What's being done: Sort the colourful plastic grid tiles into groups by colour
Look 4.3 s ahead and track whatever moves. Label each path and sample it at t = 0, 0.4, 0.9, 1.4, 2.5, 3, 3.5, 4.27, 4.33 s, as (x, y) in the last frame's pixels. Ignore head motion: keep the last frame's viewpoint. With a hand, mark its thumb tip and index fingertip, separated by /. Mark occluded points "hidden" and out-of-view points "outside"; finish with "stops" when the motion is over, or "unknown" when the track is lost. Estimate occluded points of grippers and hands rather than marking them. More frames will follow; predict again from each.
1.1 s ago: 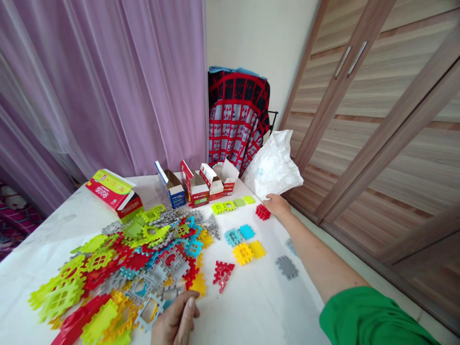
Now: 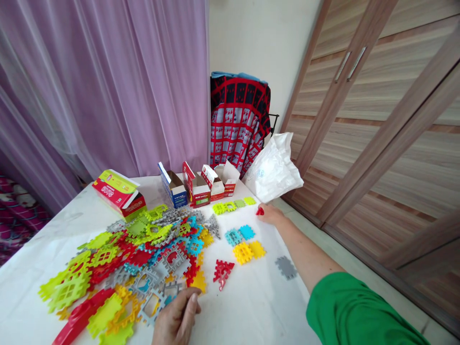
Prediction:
grey square frame tile: hidden hidden hidden (165, 275) (204, 295) (211, 300) (227, 307) (303, 245) (303, 246)
left hand: (197, 299)/(202, 295) (194, 298)/(201, 303) (175, 288)/(179, 278) (177, 272)/(174, 271) (196, 293)/(193, 293) (201, 301)/(195, 307) (216, 315)/(209, 311) (215, 320)/(212, 316) (215, 320)/(212, 316)
right hand: (259, 217)/(259, 210) (250, 215)/(251, 205) (212, 279)/(201, 274) (216, 276)/(206, 272) (214, 279)/(206, 274) (212, 307)/(203, 272) (233, 308)/(222, 280) (310, 249)/(297, 241) (309, 250)/(298, 241)

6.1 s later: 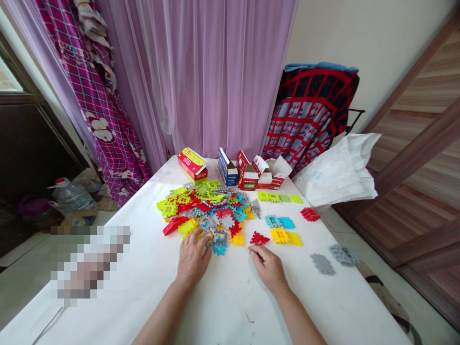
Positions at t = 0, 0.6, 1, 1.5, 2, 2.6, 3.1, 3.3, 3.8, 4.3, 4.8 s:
grey square frame tile: (204, 239) (241, 253) (246, 264) (252, 262) (251, 269) (308, 257) (350, 249) (348, 248) (344, 251) stops
left hand: (208, 245)/(211, 239) (223, 259)/(234, 256) (231, 266)/(243, 266) (248, 259)/(243, 255) (252, 265)/(251, 258) (258, 268)/(255, 259) (258, 270)/(254, 265) stops
right hand: (255, 251)/(247, 250) (250, 261)/(240, 240) (252, 277)/(245, 266) (251, 272)/(254, 251) (263, 280)/(251, 257) (317, 267)/(304, 245) (363, 261)/(347, 242) (361, 260)/(344, 241) (370, 265)/(361, 259) (321, 265)/(324, 257) (324, 263)/(325, 258)

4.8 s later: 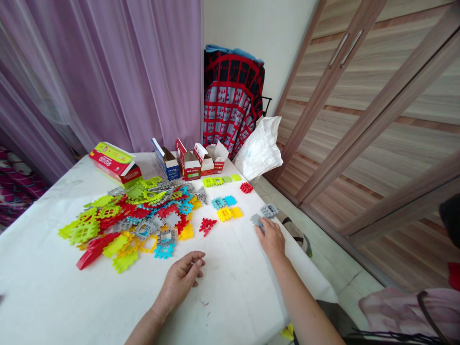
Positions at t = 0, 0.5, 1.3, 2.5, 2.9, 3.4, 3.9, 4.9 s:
red triangular grid tile: (183, 222) (183, 222) (183, 222) (181, 226) (182, 226) (179, 238) (164, 238) (182, 242)
left hand: (205, 260)/(205, 256) (185, 252)/(187, 251) (158, 245)/(164, 241) (157, 244)/(163, 239) (158, 243)/(164, 238) (172, 249)/(179, 237) (165, 239)/(168, 243) (177, 245)/(175, 253)
right hand: (257, 225)/(258, 220) (259, 227)/(261, 220) (262, 227)/(261, 220) (177, 236)/(184, 221) (180, 233)/(186, 220) (175, 246)/(184, 225) (178, 246)/(179, 235) (192, 247)/(189, 239)

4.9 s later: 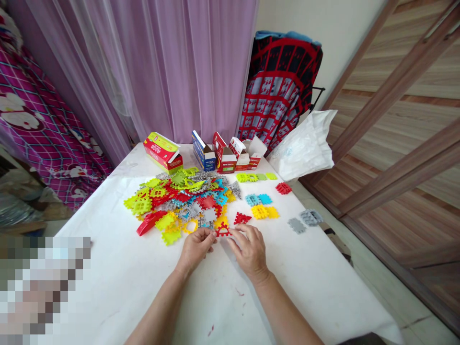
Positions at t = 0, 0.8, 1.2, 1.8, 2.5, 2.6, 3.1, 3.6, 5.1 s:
red triangular grid tile: (223, 230) (242, 218) (240, 221) (239, 217) (240, 217) (240, 216) (246, 215) stops
solid grey square tile: (209, 215) (209, 215) (209, 215) (209, 215) (209, 215) (209, 215) (209, 215) (207, 213) (300, 224)
left hand: (219, 232)/(214, 239) (217, 230)/(218, 236) (218, 231)/(218, 237) (218, 231)/(217, 237) (218, 230)/(218, 236) (217, 229)/(217, 236) (193, 217)/(195, 222) (196, 217)/(197, 220) (220, 231)/(218, 233)
right hand: (231, 237)/(228, 229) (251, 222)/(248, 221) (246, 224)/(245, 224) (244, 219)/(245, 221) (243, 219)/(244, 219) (243, 216)/(244, 217) (220, 225)/(215, 218) (215, 218)/(214, 216) (300, 230)/(303, 225)

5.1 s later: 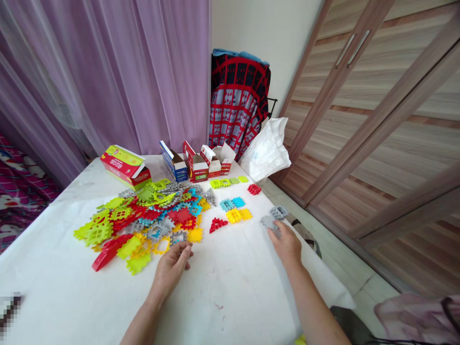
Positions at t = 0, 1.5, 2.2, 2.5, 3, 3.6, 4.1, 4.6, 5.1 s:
right hand: (270, 229)/(273, 223) (276, 219)/(286, 210) (281, 223)/(291, 214) (284, 224)/(294, 214) (266, 226)/(268, 219) (268, 227)/(272, 221) (294, 231)/(289, 228) (292, 227)/(286, 226) (271, 235)/(264, 233)

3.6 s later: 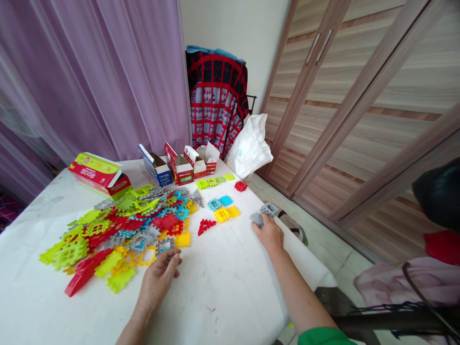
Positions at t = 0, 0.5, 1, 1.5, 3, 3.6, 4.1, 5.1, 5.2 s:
grey square frame tile: (165, 245) (165, 245) (165, 245) (165, 245) (175, 249) (175, 250) (181, 249) (184, 254) (182, 253)
left hand: (181, 253)/(180, 252) (182, 253)/(181, 253) (181, 254)/(181, 253) (171, 252)/(173, 254) (154, 250)/(155, 247) (170, 250)/(168, 256) (179, 254)/(177, 261) stops
right hand: (256, 222)/(259, 215) (280, 222)/(275, 220) (278, 219)/(273, 218) (258, 230)/(252, 228) (185, 241)/(180, 242) (184, 251)/(183, 242) (193, 248)/(189, 241) (194, 253)/(190, 245) (193, 255)/(191, 247)

